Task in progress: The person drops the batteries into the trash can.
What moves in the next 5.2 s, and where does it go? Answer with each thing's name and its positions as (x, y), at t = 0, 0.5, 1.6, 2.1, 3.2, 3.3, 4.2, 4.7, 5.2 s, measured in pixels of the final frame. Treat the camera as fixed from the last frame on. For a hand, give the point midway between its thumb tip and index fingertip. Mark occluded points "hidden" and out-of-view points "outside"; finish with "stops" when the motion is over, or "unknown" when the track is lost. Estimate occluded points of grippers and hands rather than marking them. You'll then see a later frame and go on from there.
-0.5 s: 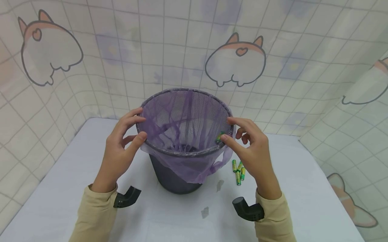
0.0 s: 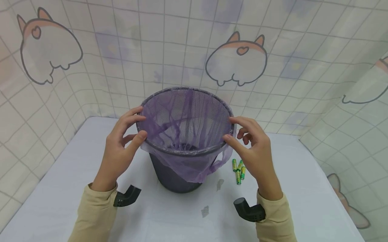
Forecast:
right hand: (226, 129) (232, 130) (242, 140) (247, 144) (251, 151) (251, 151) (250, 153) (248, 155) (247, 158)

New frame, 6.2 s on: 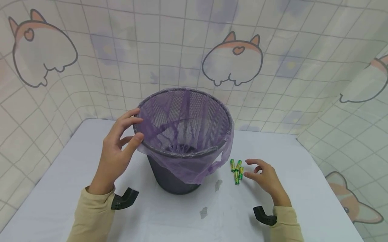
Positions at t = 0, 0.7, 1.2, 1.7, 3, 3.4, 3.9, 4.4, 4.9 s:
green and yellow battery: (241, 173) (241, 173) (241, 173) (241, 173) (243, 169) (243, 168) (244, 167) (243, 165) (243, 163)

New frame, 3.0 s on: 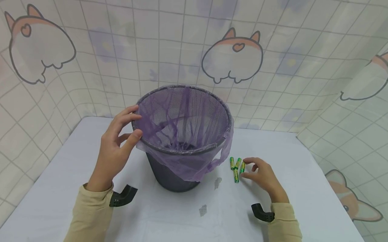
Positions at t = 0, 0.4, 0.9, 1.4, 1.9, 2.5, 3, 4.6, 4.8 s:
green and yellow battery: (243, 167) (243, 166) (243, 165) (243, 163) (243, 161) (242, 160) (242, 159) (244, 155) (244, 154)
right hand: (240, 165) (241, 164) (241, 163) (241, 162) (241, 160) (239, 159) (240, 158) (242, 155) (243, 154)

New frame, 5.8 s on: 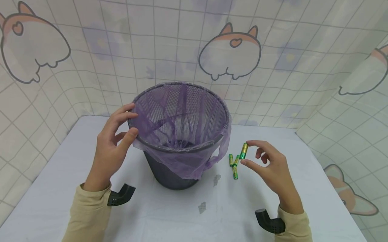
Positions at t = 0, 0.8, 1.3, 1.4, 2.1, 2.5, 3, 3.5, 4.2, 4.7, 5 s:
green and yellow battery: (244, 151) (245, 150) (244, 150) (243, 150) (242, 145) (240, 141) (238, 138) (238, 136) (234, 132) (230, 129) (228, 127)
right hand: (242, 151) (243, 151) (242, 151) (242, 151) (240, 146) (239, 143) (238, 140) (237, 137) (234, 133) (230, 131) (227, 129)

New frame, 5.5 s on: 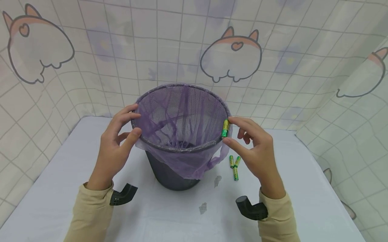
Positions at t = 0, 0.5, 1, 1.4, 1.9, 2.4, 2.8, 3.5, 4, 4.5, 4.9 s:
right hand: (225, 130) (225, 131) (223, 132) (227, 133) (232, 133) (235, 135) (238, 137) (241, 140) (244, 142) (244, 145) (243, 146)

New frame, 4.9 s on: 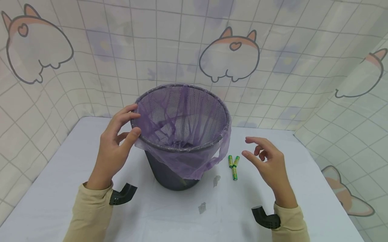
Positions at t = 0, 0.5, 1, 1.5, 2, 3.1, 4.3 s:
right hand: (242, 145) (241, 146) (240, 149) (238, 152) (236, 156) (236, 165) (232, 172)

